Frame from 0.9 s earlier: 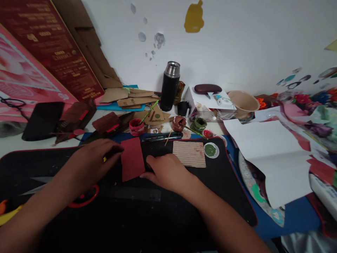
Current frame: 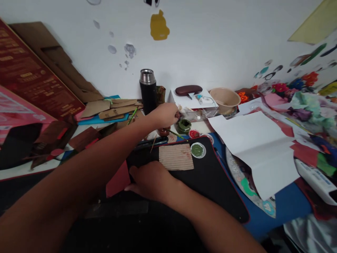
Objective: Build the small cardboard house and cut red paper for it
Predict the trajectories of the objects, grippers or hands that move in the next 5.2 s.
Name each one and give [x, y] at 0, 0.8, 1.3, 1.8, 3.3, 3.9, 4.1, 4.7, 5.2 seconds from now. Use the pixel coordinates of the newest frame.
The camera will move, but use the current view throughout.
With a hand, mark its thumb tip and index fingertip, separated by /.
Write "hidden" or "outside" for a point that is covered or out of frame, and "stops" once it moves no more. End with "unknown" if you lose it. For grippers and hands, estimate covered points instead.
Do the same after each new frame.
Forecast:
red paper rectangle: [118, 181] [117, 178] [116, 172] [116, 172] [114, 174] [108, 170] [107, 168] [115, 164] [106, 158]
left hand: [174, 118]/[177, 119] [167, 116]/[169, 117] [104, 158]/[110, 154] [98, 166]/[98, 169] [103, 168]/[95, 177] [93, 165]/[92, 170] [89, 166]/[91, 170] [96, 167]/[103, 170] [93, 162]/[98, 164]
right hand: [124, 189]/[135, 176] [124, 190]/[135, 176] [126, 189]/[136, 174] [127, 187]/[136, 178] [127, 176]/[127, 174] [122, 176]/[124, 178] [121, 168]/[128, 172] [125, 161]/[130, 164] [122, 163]/[131, 167]

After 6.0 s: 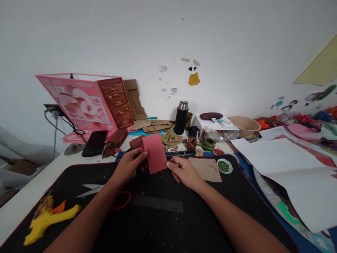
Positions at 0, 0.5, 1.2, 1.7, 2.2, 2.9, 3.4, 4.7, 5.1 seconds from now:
red paper rectangle: [155, 154] [157, 155] [156, 155] [157, 156] [157, 156] [162, 162] [161, 163] [118, 135] [119, 136]
left hand: [152, 152]/[149, 158] [153, 154]/[150, 159] [152, 153]/[149, 158] [153, 154]/[150, 159] [153, 154]/[149, 159] [149, 151]/[149, 158] [158, 159]/[151, 167] [114, 136]/[113, 146] [115, 137]/[114, 146]
right hand: [165, 163]/[168, 169] [165, 164]/[172, 172] [165, 162]/[170, 171] [165, 165]/[170, 172] [166, 162]/[170, 170] [169, 159]/[171, 166] [167, 161]/[169, 167] [116, 206]/[120, 183] [114, 201]/[118, 182]

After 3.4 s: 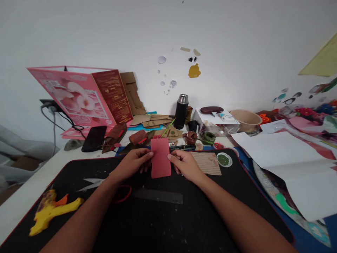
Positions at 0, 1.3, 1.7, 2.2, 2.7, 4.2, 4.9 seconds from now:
red paper rectangle: [161, 157] [123, 129] [123, 130] [74, 122] [73, 124] [165, 179] [165, 179]
black utility knife: [182, 148] [182, 148] [182, 148] [182, 148] [182, 148] [181, 152] [191, 179]
left hand: [157, 153]/[151, 161] [112, 131]/[112, 141] [113, 131]/[113, 140] [74, 131]/[72, 138] [73, 130]/[71, 139] [178, 150]/[178, 148] [186, 166]/[188, 158]
right hand: [167, 155]/[169, 161] [118, 198]/[120, 177] [116, 194]/[119, 176] [158, 162]/[160, 165] [181, 166]/[183, 170] [197, 166]/[197, 172] [196, 169]/[194, 171]

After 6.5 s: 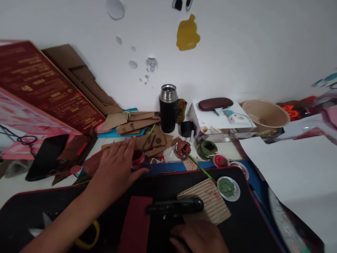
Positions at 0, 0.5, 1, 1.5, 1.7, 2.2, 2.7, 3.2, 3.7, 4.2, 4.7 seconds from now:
black utility knife: [175, 206] [173, 207] [173, 208] [173, 207] [175, 207] [183, 219] [173, 225] [170, 207] stops
red paint jar with green brush: [138, 159] [138, 158] [223, 107] [211, 115] stops
small brown cardboard house: [94, 163] [94, 163] [94, 163] [94, 163] [94, 163] [94, 163] [94, 163] [94, 163] [94, 163] [105, 157] [86, 141]
left hand: [144, 163]/[136, 137] [146, 158]/[145, 137] [224, 112]/[229, 85] [210, 137]/[214, 109] [178, 175]/[181, 156] [155, 197]/[160, 180] [147, 186]/[152, 165] [148, 184]/[151, 162] [150, 189]/[151, 165] [108, 161]/[104, 142] [93, 143]/[86, 132]

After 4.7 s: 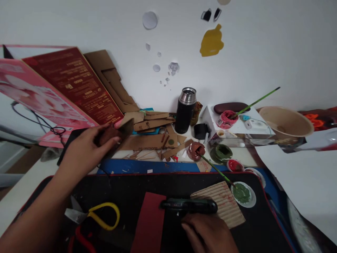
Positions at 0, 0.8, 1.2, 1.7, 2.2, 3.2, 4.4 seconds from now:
black utility knife: [189, 205] [189, 205] [189, 209] [188, 212] [184, 210] [189, 201] [186, 218]
left hand: [119, 137]/[111, 127] [136, 171]/[136, 157] [131, 179]/[135, 165] [76, 195]/[84, 178] [158, 180]/[162, 167] [166, 182]/[168, 167] [168, 182]/[167, 177]
right hand: [187, 224]/[183, 223] [186, 225]/[182, 224] [190, 227]/[186, 225] [189, 230]/[186, 226] [203, 217]/[199, 216] [194, 225]/[191, 222] [190, 234]/[190, 232]

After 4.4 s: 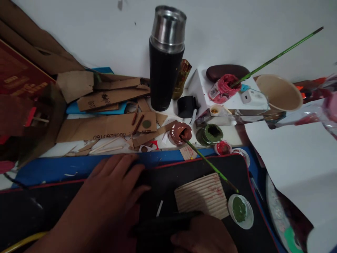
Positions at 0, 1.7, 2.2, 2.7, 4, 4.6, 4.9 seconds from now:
black utility knife: [167, 225] hidden [158, 229] [156, 227] [160, 230] [156, 235] [156, 240]
red pencil: hidden hidden hidden hidden [151, 146] [122, 124] [134, 188]
long brown cardboard strip: [97, 128] [97, 128] [108, 119] [108, 120] [114, 117] [118, 118] [118, 118]
left hand: [142, 181]/[142, 173] [132, 157]/[143, 153] [145, 157]/[144, 163] [144, 156]/[146, 164] [139, 143]/[139, 144] [81, 131]/[91, 128] [92, 204]/[103, 193]

